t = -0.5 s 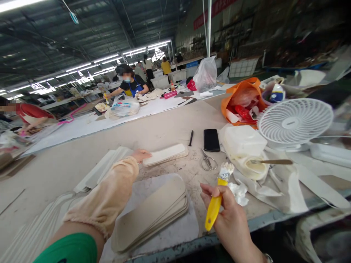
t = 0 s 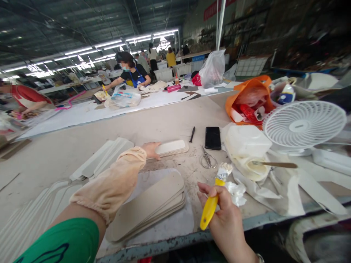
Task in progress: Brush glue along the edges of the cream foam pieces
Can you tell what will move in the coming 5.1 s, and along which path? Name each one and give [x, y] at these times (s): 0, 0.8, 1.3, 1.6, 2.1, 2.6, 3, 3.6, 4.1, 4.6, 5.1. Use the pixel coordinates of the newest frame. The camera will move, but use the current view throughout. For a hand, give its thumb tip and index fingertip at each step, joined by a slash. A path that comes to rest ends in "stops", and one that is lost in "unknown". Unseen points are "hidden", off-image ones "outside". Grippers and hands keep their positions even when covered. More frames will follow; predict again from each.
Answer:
yellow glue brush: [214, 197] [229, 199] [319, 200] [287, 167] [289, 166] [305, 172] [273, 197] [130, 213] [169, 193] [174, 195] [151, 207]
cream foam-covered board panel: [167, 148] [160, 151] stops
left hand: [159, 159]/[161, 144] [121, 228]/[123, 195] [124, 227]/[120, 205] [122, 228]/[117, 207] [122, 228]/[118, 205] [124, 228]/[118, 204] [125, 233]/[114, 207] [123, 241]/[106, 206] [124, 238]/[108, 205] [124, 238]/[109, 206] [123, 238]/[110, 207]
right hand: [201, 195]/[209, 197] [243, 189]/[220, 189] [304, 186]/[287, 187] [275, 165]/[270, 167] [273, 160]/[272, 176] [304, 163]/[292, 168] [279, 185]/[271, 192] [123, 209]/[133, 208] [161, 189]/[168, 194] [168, 191]/[172, 190] [143, 203]/[151, 207]

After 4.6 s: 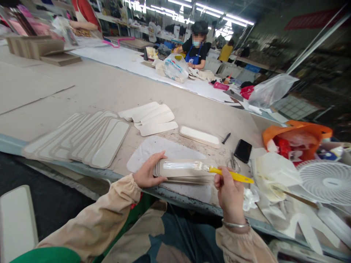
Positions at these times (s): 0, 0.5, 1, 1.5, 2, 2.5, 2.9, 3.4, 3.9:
yellow glue brush: [224, 173] [202, 171] [238, 173] [212, 166] [243, 174] [239, 175] [195, 168] [222, 171] [187, 168]
right hand: [224, 167]/[218, 169] [200, 165]/[197, 171] [236, 166]/[231, 171] [210, 162]/[205, 168] [241, 167]/[236, 170] [238, 168]/[232, 173] [195, 164]/[191, 167] [221, 166]/[215, 169] [187, 164]/[183, 168]

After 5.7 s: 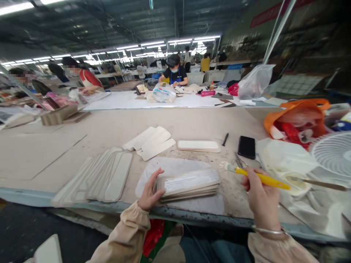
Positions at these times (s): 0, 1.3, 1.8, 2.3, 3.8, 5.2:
yellow glue brush: hidden [241, 170] [238, 170] [228, 171] [201, 180] [251, 171]
rounded grey-beige board: [190, 180] [190, 180] [190, 180] [190, 180] [190, 180] [208, 196]
cream foam strip: [158, 149] [182, 171] [196, 177] [190, 181] [185, 181] [209, 194]
left hand: [163, 187]/[160, 170] [165, 174]/[163, 171] [171, 176]/[170, 173] [159, 178]/[159, 175] [165, 185]/[162, 177] [203, 201]/[202, 199]

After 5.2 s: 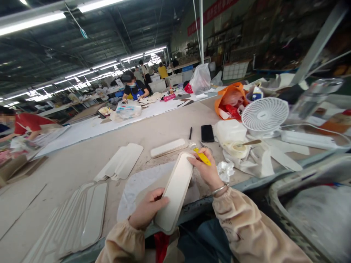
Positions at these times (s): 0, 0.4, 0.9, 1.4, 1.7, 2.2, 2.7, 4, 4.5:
yellow glue brush: [201, 156] [202, 158] [202, 159] [202, 159] [203, 158] [203, 158] [204, 156] [184, 138] [159, 180]
rounded grey-beige board: [175, 191] [192, 201] [193, 198] [192, 201] [192, 197] [193, 200] [185, 200] [168, 148] [168, 148]
cream foam strip: [176, 189] [191, 199] [192, 196] [192, 199] [192, 196] [192, 198] [185, 199] [168, 147] [168, 147]
left hand: [170, 198]/[173, 196] [187, 213]/[195, 214] [198, 227]/[200, 225] [196, 227]/[199, 225] [197, 230]/[199, 224] [196, 227]/[200, 222] [180, 232]/[185, 215] [140, 167]/[141, 160] [150, 214]/[139, 187]

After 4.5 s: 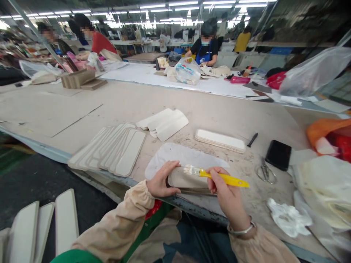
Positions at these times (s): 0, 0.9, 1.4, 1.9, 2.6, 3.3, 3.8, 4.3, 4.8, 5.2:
yellow glue brush: [217, 177] [253, 179] [207, 177] [222, 181] [278, 184] [221, 178] [212, 178] [239, 179] [307, 186] [315, 186]
left hand: [180, 193]/[179, 162] [178, 186]/[179, 159] [178, 189]/[178, 160] [179, 187]/[178, 160] [178, 185]/[179, 160] [179, 189]/[178, 160] [179, 189]/[178, 160] [178, 190]/[177, 161] [166, 137]/[163, 132] [165, 137]/[162, 134]
right hand: [213, 171]/[207, 174] [247, 172]/[244, 179] [204, 171]/[200, 176] [216, 175]/[215, 183] [267, 176]/[262, 182] [218, 172]/[213, 176] [205, 171]/[203, 177] [231, 171]/[229, 181] [300, 173]/[286, 176] [313, 176]/[294, 178]

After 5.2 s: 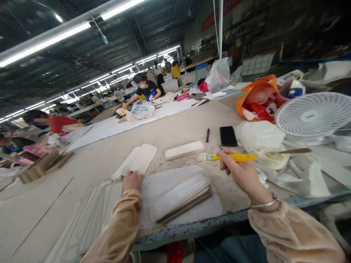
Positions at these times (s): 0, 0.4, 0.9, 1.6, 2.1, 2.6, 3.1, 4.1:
yellow glue brush: [228, 157] [231, 158] [225, 158] [209, 167] [204, 171] [202, 173] [186, 182] [200, 183]
cream foam strip: [143, 161] [143, 162] [141, 173] [181, 190] [179, 193] [179, 194] [174, 199] [178, 196]
left hand: [141, 174]/[138, 174] [142, 174]/[139, 173] [132, 178]/[131, 176] [157, 195]/[156, 193] [151, 205]/[151, 200] [157, 208]/[155, 199] stops
right hand: [220, 152]/[219, 158] [223, 153]/[222, 158] [216, 156]/[215, 155] [199, 174]/[205, 167] [196, 177]/[201, 171] [194, 178]/[199, 173] [186, 192]/[182, 189] [194, 194]/[196, 186]

